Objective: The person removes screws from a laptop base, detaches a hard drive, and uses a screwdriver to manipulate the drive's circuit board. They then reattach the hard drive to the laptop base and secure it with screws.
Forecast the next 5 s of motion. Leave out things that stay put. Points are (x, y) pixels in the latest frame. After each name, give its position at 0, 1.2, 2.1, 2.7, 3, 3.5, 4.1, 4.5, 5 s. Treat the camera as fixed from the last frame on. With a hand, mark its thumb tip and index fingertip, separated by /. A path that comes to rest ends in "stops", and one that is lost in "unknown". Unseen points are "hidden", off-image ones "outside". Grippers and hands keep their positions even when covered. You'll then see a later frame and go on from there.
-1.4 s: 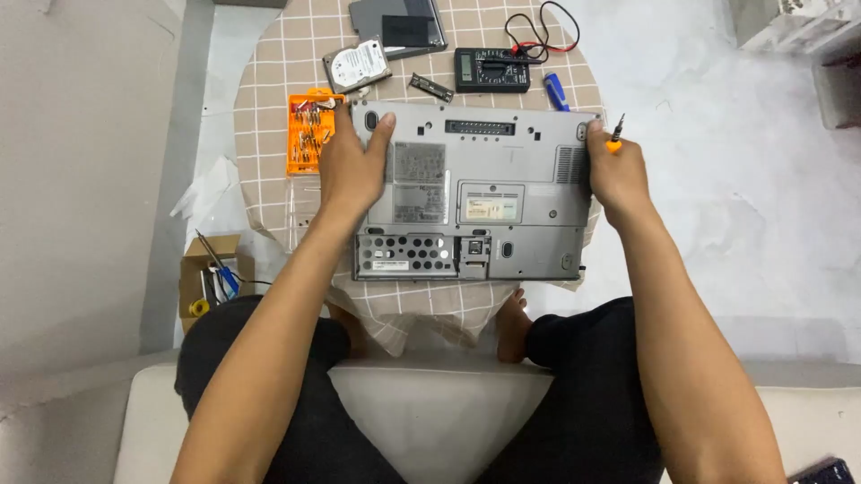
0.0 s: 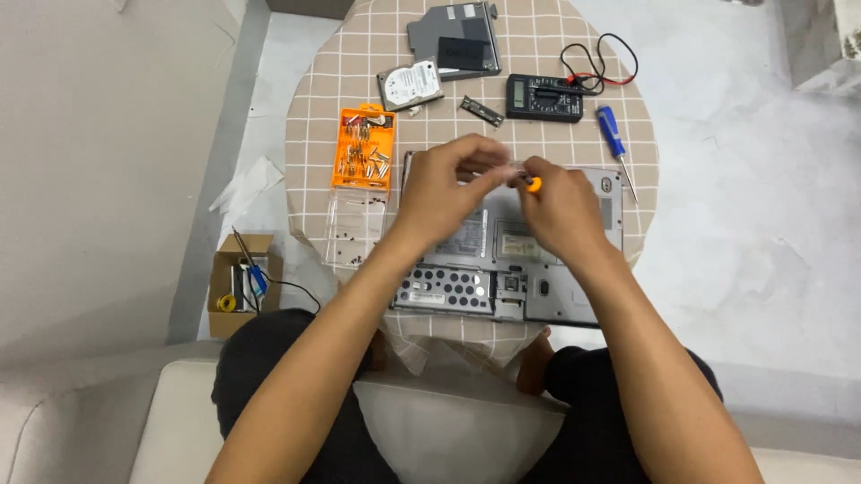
orange-handled screwdriver: (531, 183) (494, 200) (520, 149) (509, 149) stops
blue-handled screwdriver: (615, 142) (615, 142) (615, 142) (615, 142) (615, 142) (623, 146) (705, 195) (643, 235) (644, 128)
left hand: (511, 176)/(508, 153) (340, 142)/(343, 138) (345, 143)/(345, 137) (383, 140)/(380, 113) (406, 160)/(404, 139) (467, 172)/(465, 159) (397, 191)/(396, 173) (335, 241)/(334, 227) (398, 123)/(396, 85)
right hand: (520, 184)/(520, 180) (478, 181)/(480, 186) (518, 158)/(523, 143) (530, 138)/(521, 119) (623, 139)/(613, 124) (638, 165)/(634, 158) (687, 232)/(676, 198) (625, 246)/(617, 230) (635, 140)/(648, 127)

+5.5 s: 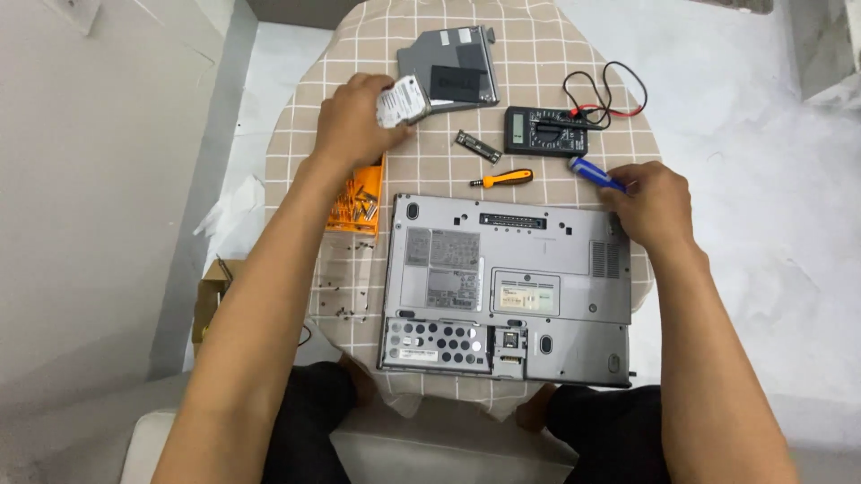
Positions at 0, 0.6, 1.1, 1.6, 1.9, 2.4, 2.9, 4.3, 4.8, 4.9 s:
blue-handled screwdriver: (605, 180) (579, 177) (588, 181) (599, 187) (585, 178) (594, 184) stops
laptop hard drive: (398, 102) (433, 141) (427, 137) (416, 121) (371, 96) (330, 152) (507, 234) (477, 190) (491, 231) (495, 238)
black hard drive cover bracket: (478, 147) (478, 147) (478, 147) (478, 147) (478, 147) (480, 148) (568, 162) (527, 175) (550, 144) (530, 156)
left hand: (409, 132)/(393, 81) (432, 177)/(423, 121) (435, 172)/(421, 118) (427, 156)/(408, 97) (396, 120)/(373, 76) (303, 100)/(352, 125) (509, 217)/(519, 183) (527, 239)/(498, 139) (521, 216)/(530, 220) (523, 222)/(530, 218)
right hand: (604, 192)/(608, 178) (567, 170)/(587, 152) (590, 167)/(594, 149) (617, 180)/(616, 170) (595, 181)/(596, 171) (488, 157)/(493, 153) (578, 189)/(582, 169) (539, 208)/(533, 187) (553, 181)/(554, 158) (542, 188)/(540, 161)

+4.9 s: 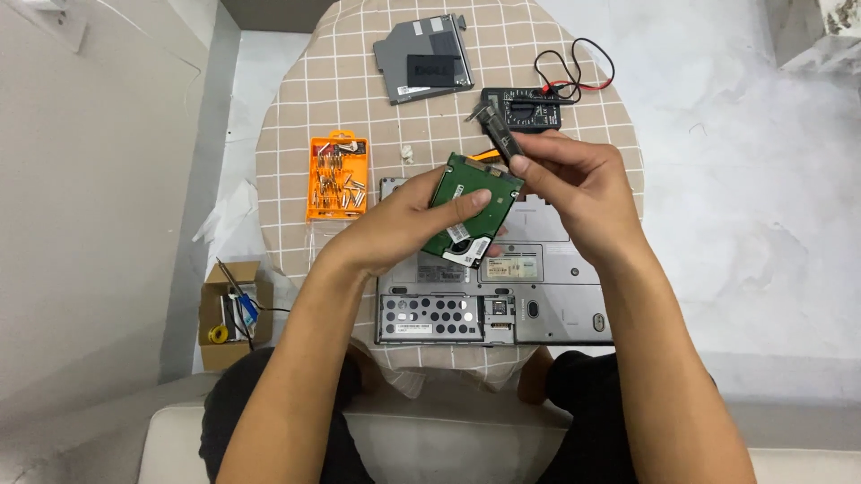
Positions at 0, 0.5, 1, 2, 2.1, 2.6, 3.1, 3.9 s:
laptop hard drive: (470, 210) (460, 209) (453, 211) (453, 213) (454, 212) (446, 210) stops
black hard drive cover bracket: (499, 134) (486, 150) (482, 151) (478, 156) (478, 156) (472, 151) (464, 157) (469, 165)
left hand: (490, 189)/(500, 189) (497, 202)/(507, 185) (475, 197)/(484, 182) (469, 193)/(483, 180) (474, 195)/(485, 185) (467, 191)/(482, 176) (466, 189)/(478, 175) (441, 161)/(488, 184)
right hand: (511, 162)/(508, 137) (505, 173)/(503, 143) (501, 175)/(496, 151) (498, 175)/(493, 151) (500, 175)/(496, 149) (497, 171)/(494, 143) (487, 174)/(483, 147) (489, 169)/(484, 154)

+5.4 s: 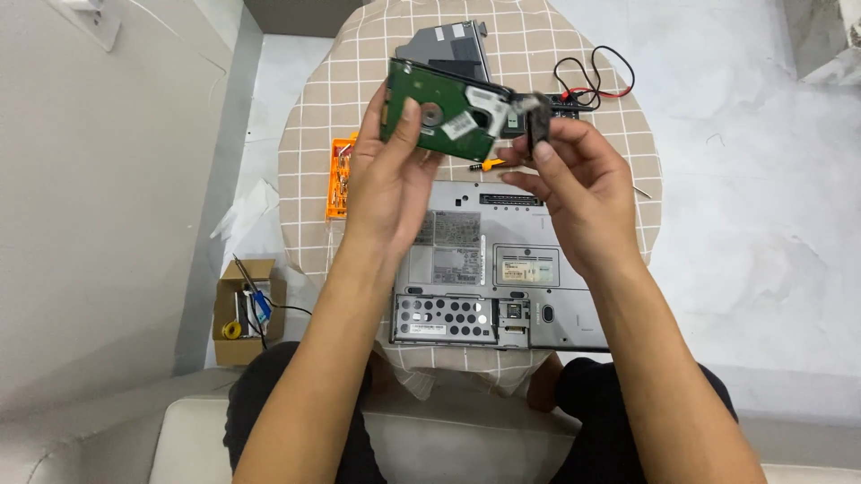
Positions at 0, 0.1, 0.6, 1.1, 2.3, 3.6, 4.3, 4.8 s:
laptop hard drive: (443, 112) (437, 116) (485, 186) (476, 189) (469, 195) (457, 202) (451, 207) (446, 207)
black hard drive cover bracket: (537, 125) (531, 121) (508, 124) (500, 129) (491, 144) (493, 156) (495, 162) (513, 157)
left hand: (414, 109)/(405, 76) (410, 112)/(402, 93) (505, 169)/(492, 120) (500, 183)/(500, 130) (484, 158)/(489, 142) (474, 161)/(487, 155) (474, 168)/(491, 158) (466, 169)/(485, 164)
right hand: (539, 151)/(538, 131) (535, 148)/(533, 132) (526, 142)/(531, 135) (519, 148)/(523, 134) (508, 158)/(507, 149) (512, 184)/(506, 177) (514, 201)/(510, 179) (530, 197)/(527, 175)

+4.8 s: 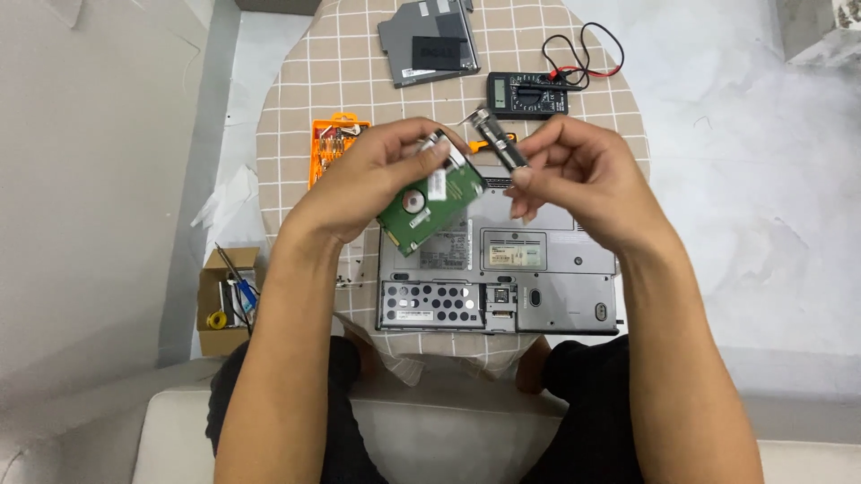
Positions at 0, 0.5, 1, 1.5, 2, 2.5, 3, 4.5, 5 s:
black hard drive cover bracket: (499, 140) (481, 133) (472, 139) (466, 133) (463, 126) (461, 122) (449, 130) (460, 138) (461, 134)
left hand: (449, 153)/(469, 148) (453, 141)/(471, 141) (452, 149)/(466, 141) (452, 142)/(458, 129) (450, 141)/(456, 129) (445, 144)/(449, 128) (437, 143)/(442, 135) (448, 129)/(452, 124) (452, 127)/(442, 137)
right hand: (516, 182)/(514, 159) (500, 178)/(497, 152) (491, 177)/(493, 153) (487, 165)/(489, 159) (488, 155)/(490, 157) (488, 152)/(490, 145) (474, 154)/(479, 143) (487, 157)/(484, 134) (484, 157)/(478, 141)

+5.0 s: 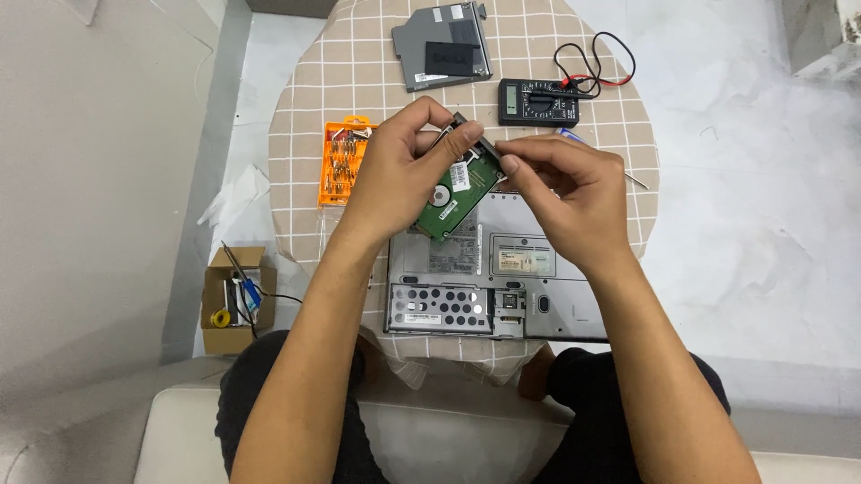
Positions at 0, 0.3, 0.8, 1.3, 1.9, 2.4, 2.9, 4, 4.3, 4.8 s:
laptop hard drive: (453, 186) (452, 184) (456, 177) (454, 178) (463, 185) (461, 168) (463, 172) (463, 171) (462, 167) (459, 163)
black hard drive cover bracket: (480, 140) (481, 139) (483, 134) (477, 128) (471, 131) (516, 103) (556, 102) (526, 105) (526, 104) (547, 108)
left hand: (472, 132)/(461, 142) (478, 129)/(464, 141) (490, 146)/(464, 138) (489, 146)/(465, 137) (480, 158)/(476, 137) (471, 144)/(479, 134) (486, 147)/(497, 138) (483, 146)/(482, 104) (490, 165)/(476, 111) (485, 152)/(473, 136)
right hand: (502, 163)/(497, 146) (506, 164)/(505, 142) (514, 156)/(504, 144) (505, 148)/(496, 134) (499, 147)/(488, 145) (531, 137)/(539, 120) (549, 128)/(550, 104) (545, 139)/(543, 127) (544, 137)/(545, 124) (572, 127)/(549, 118)

